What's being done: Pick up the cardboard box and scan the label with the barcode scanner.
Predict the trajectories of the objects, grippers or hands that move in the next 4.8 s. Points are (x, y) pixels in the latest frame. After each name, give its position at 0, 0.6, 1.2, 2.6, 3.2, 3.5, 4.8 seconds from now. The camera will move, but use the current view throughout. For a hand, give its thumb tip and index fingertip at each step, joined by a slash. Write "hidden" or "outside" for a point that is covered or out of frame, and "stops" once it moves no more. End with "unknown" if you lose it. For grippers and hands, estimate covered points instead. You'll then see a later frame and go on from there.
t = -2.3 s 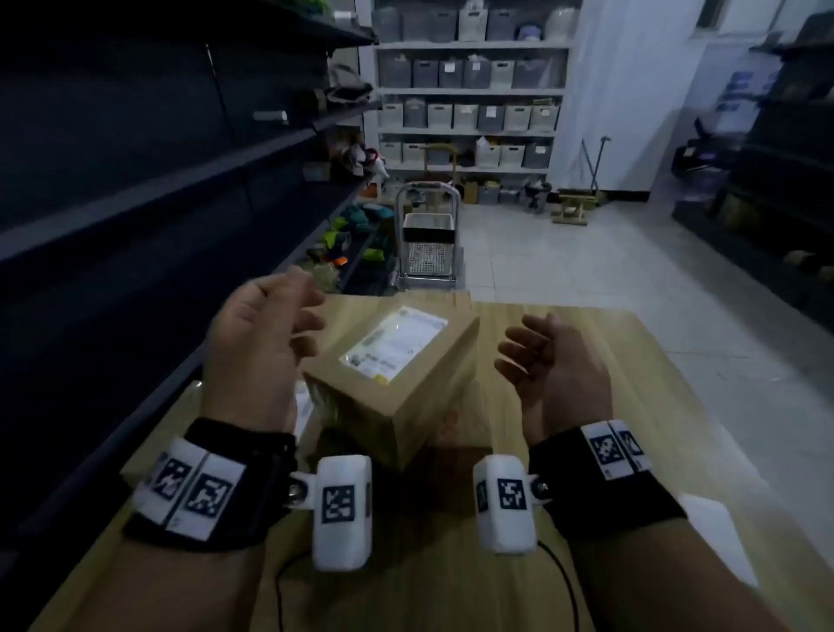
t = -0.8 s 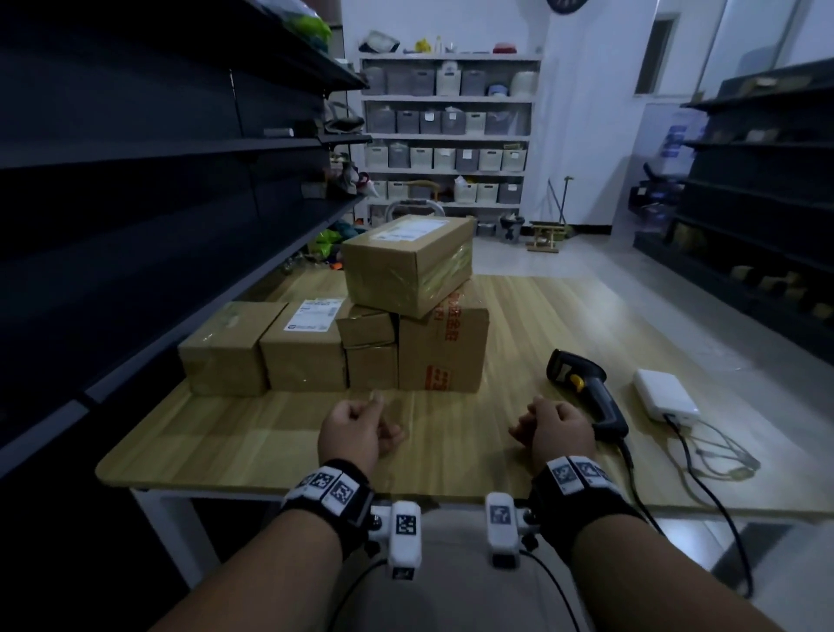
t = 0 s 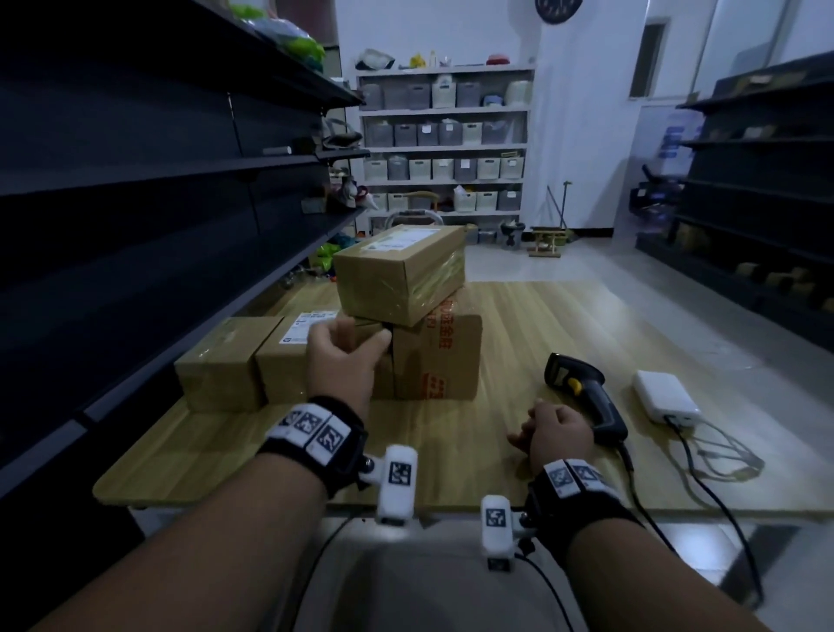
taped cardboard box with white and green label: (401, 271) (407, 269) (437, 321) (453, 408) stops
black barcode scanner: (585, 392) (585, 392) (585, 392) (580, 386) (597, 370) (590, 327) (568, 333)
left hand: (384, 329)/(354, 320) (418, 298)/(344, 252) (454, 393)/(342, 325) (432, 471)/(376, 374) (434, 474)/(386, 377) stops
right hand: (541, 401)/(525, 417) (540, 405)/(527, 419) (544, 407)/(531, 418) (594, 356)/(604, 357) (579, 368)/(602, 381) (565, 324)/(571, 323) (552, 360)/(567, 359)

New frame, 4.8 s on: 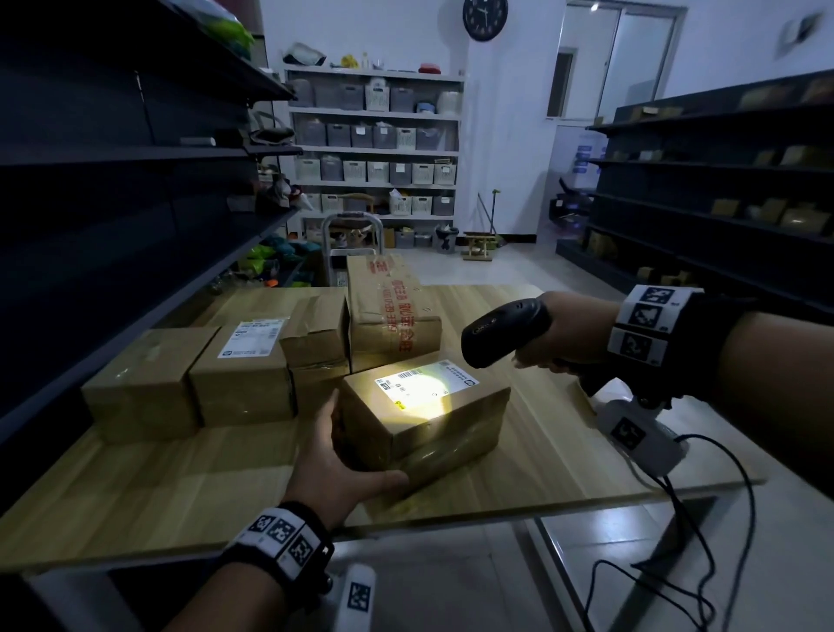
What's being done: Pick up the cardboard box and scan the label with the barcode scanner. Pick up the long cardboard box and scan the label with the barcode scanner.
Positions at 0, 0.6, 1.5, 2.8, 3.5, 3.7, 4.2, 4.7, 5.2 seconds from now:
taped cardboard box with white and green label: (425, 417) (427, 416) (472, 406) (540, 344) stops
black barcode scanner: (532, 336) (575, 350) (610, 417) (594, 422) stops
long cardboard box with red print: (392, 308) (392, 308) (392, 308) (392, 308) (425, 330) (423, 332) (421, 324) (440, 337) (433, 350)
left hand: (410, 490)/(344, 384) (411, 490)/(346, 390) (491, 486)/(385, 378) (515, 339)/(480, 295) (498, 363)/(458, 324) (495, 353)/(440, 319) (494, 375)/(476, 352) (510, 388)/(495, 337) (425, 345)/(387, 356)
right hand: (518, 363)/(531, 362) (542, 336)/(537, 348) (606, 382)/(576, 399) (585, 390)/(579, 414) stops

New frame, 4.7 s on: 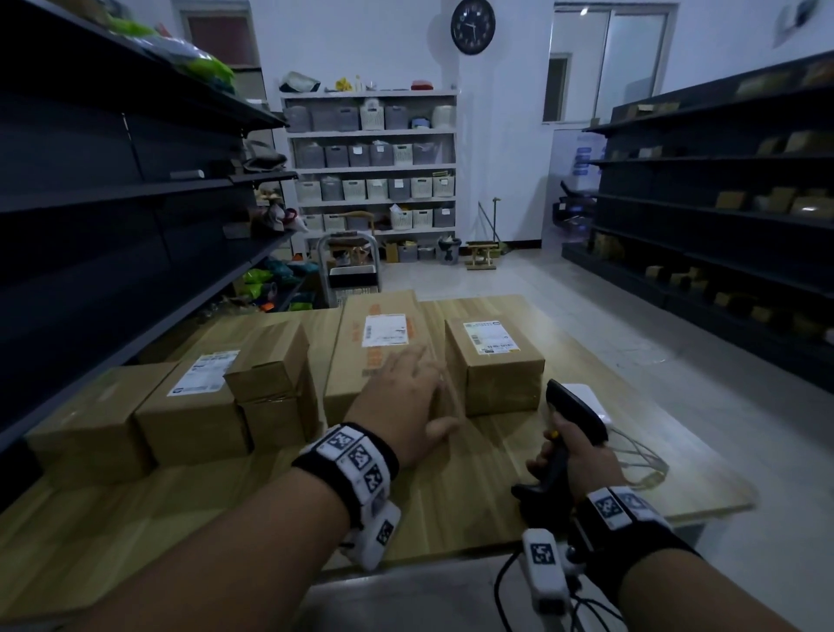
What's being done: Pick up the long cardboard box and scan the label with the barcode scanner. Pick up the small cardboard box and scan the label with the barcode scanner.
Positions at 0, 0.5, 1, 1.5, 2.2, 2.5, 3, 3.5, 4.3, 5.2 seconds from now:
black barcode scanner: (563, 446) (562, 445) (545, 444) (489, 317) (462, 322) (455, 287) (476, 280) (487, 270) (557, 430) (547, 432)
long cardboard box with red print: (384, 365) (387, 377) (388, 365) (390, 360) (387, 369) (392, 374) (391, 375) (392, 374) (414, 370) (428, 341)
left hand: (459, 416)/(446, 361) (370, 373)/(340, 385) (364, 390)/(342, 389) (361, 395)/(341, 387) (351, 429)/(341, 413) (356, 416)/(338, 412) (356, 416)/(339, 412) (352, 418)/(333, 414) (386, 370)/(357, 380) (409, 318)/(380, 354)
right hand: (546, 414)/(540, 437) (548, 413)/(540, 437) (521, 419)/(523, 435) (462, 331)/(474, 334) (449, 345)/(451, 340) (451, 309)/(463, 309) (479, 302)/(495, 302) (476, 296)/(492, 296) (539, 396)/(521, 420) (531, 401)/(527, 425)

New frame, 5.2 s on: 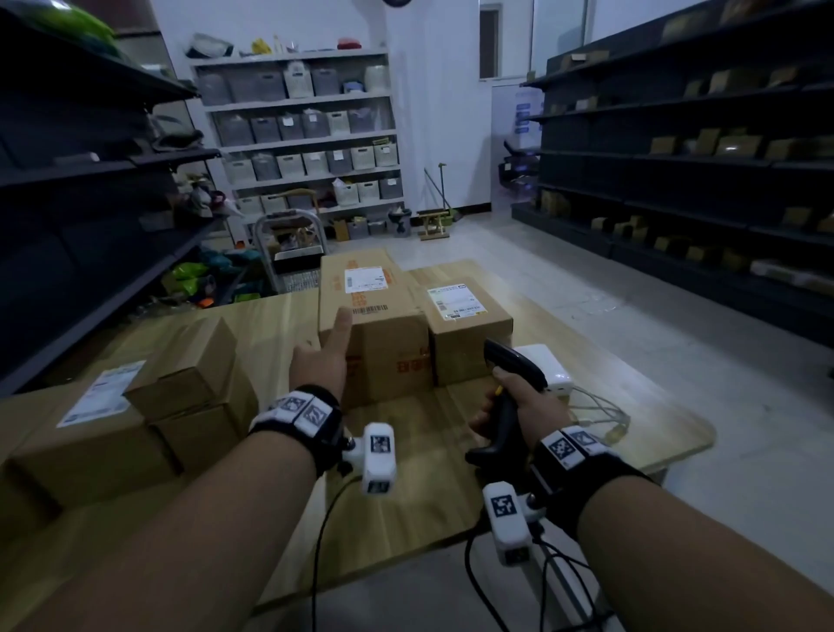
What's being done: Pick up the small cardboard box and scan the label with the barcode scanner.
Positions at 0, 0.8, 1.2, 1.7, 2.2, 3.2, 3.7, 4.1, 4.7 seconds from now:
black barcode scanner: (507, 400) (512, 401) (513, 398) (500, 406) (407, 414) (503, 406) (502, 413) (493, 412) (493, 414)
small flat cardboard box: (182, 367) (195, 360) (336, 421) (316, 415) (301, 412) (310, 411) (305, 415) (353, 251) (361, 282)
left hand: (341, 297)/(319, 341) (228, 366)/(196, 353) (280, 415)/(315, 432) (279, 434)/(322, 430) (265, 443)/(325, 428) (269, 434)/(322, 427) (270, 442)/(325, 419) (362, 286)/(318, 258) (316, 332)/(272, 318)
right hand: (486, 371)/(486, 396) (494, 372)/(490, 392) (496, 369)/(491, 393) (482, 377)/(481, 403) (371, 421)/(379, 428) (487, 374)/(488, 396) (484, 390)/(479, 410) (475, 393)/(473, 414) (477, 391)/(474, 411)

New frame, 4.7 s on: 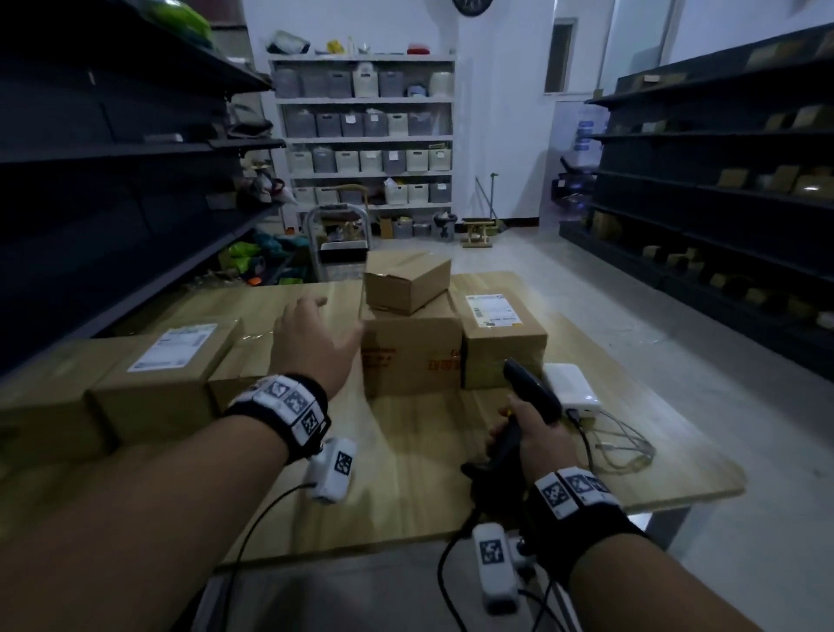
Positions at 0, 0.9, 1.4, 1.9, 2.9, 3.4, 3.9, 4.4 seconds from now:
black barcode scanner: (517, 424) (514, 424) (518, 424) (459, 406) (425, 403) (450, 404) (473, 414) (474, 410)
small taped cardboard box: (242, 371) (334, 400) (311, 401) (312, 399) (315, 399) (312, 398) (318, 396) (312, 358)
left hand: (360, 320)/(322, 302) (328, 380)/(307, 369) (274, 411)/(314, 401) (283, 401)/(325, 401) (282, 403)/(321, 403) (282, 397)/(324, 401) (283, 406)/(316, 401) (301, 345)/(307, 362)
right hand: (504, 398)/(499, 417) (503, 398)/(495, 416) (504, 396)/(498, 416) (428, 399)/(436, 406) (388, 396)/(399, 406) (419, 388)/(422, 406) (464, 386)/(463, 416) (466, 381)/(461, 402)

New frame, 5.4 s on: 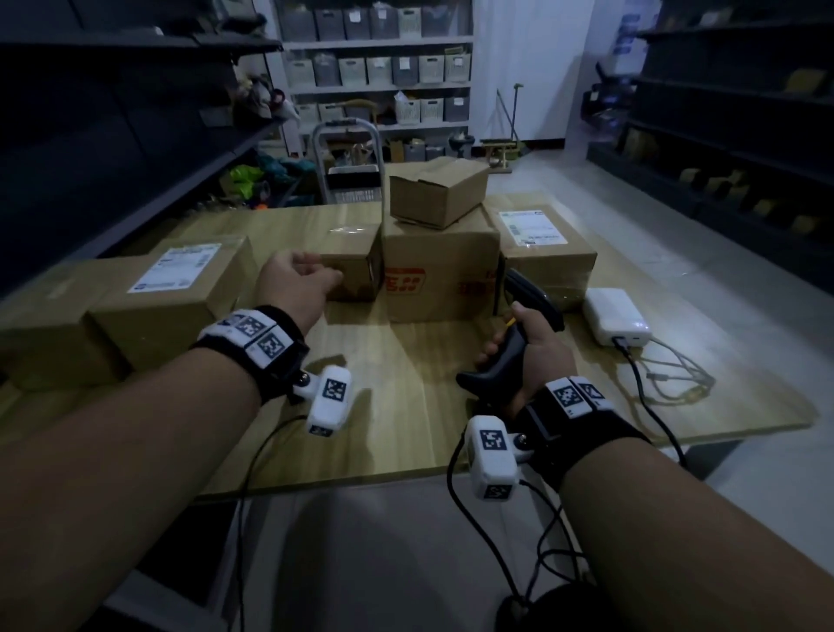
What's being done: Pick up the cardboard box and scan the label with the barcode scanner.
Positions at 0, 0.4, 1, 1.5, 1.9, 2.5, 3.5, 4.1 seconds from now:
black barcode scanner: (517, 332) (510, 335) (506, 341) (506, 338) (463, 337) (410, 298) (425, 264) (465, 336)
medium cardboard box with white label: (176, 297) (214, 284) (287, 339) (318, 342) (320, 343) (305, 316) (295, 312) (302, 314)
left hand: (340, 272)/(323, 265) (237, 265)/(200, 261) (265, 282)/(265, 265) (281, 319)/(297, 323) (266, 322)/(288, 320) (260, 325)/(229, 292) (256, 324)/(223, 290) (260, 321)/(236, 300)
right hand: (506, 306)/(501, 327) (497, 309)/(489, 332) (497, 311)/(489, 331) (498, 309)/(489, 331) (442, 310)/(437, 319) (382, 291)/(384, 292) (390, 273)/(397, 276) (454, 303)/(421, 317)

